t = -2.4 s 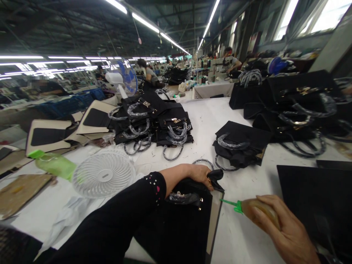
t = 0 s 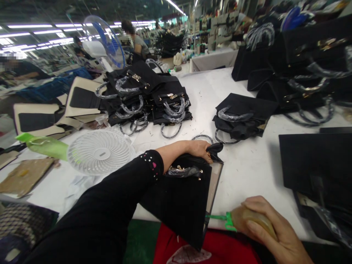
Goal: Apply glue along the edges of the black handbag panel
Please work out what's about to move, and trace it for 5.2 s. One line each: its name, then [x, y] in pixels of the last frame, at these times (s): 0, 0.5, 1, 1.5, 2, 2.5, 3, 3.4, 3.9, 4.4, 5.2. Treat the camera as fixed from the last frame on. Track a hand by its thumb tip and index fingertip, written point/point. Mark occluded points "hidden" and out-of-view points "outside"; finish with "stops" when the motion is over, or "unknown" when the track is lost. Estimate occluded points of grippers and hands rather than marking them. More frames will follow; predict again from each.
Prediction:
black handbag with plastic-wrapped handles: [183, 192] [182, 193] [182, 193] [181, 194] [181, 194] [176, 183] [178, 172] [178, 181] [178, 185] [178, 185] [177, 193]
glue bottle with green nozzle: [251, 223] [253, 221] [251, 226] [251, 223] [249, 226] [257, 210] [265, 195] [251, 193] [246, 196] [246, 187] [247, 194]
right hand: [253, 214]/[248, 205] [253, 218]/[250, 209] [253, 223]/[249, 214] [252, 220]/[249, 214] [249, 222]/[246, 216] unknown

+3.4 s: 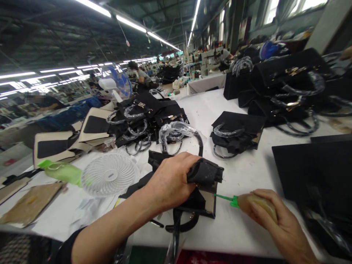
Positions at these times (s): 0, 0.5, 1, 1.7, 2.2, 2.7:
black handbag with plastic-wrapped handles: [180, 197] [180, 200] [180, 200] [180, 207] [179, 209] [178, 215]
glue bottle with green nozzle: [254, 207] [250, 211] [249, 201] [250, 209] [253, 217] [251, 218]
left hand: [190, 177]/[204, 168] [186, 188]/[204, 175] [185, 189]/[203, 176] [182, 202]/[203, 184] [181, 208]/[203, 188] [186, 222]/[196, 195]
right hand: [256, 204]/[255, 197] [248, 203]/[247, 198] [248, 200]/[247, 194] [250, 209]/[247, 199] [252, 211]/[250, 206] [252, 214]/[250, 207]

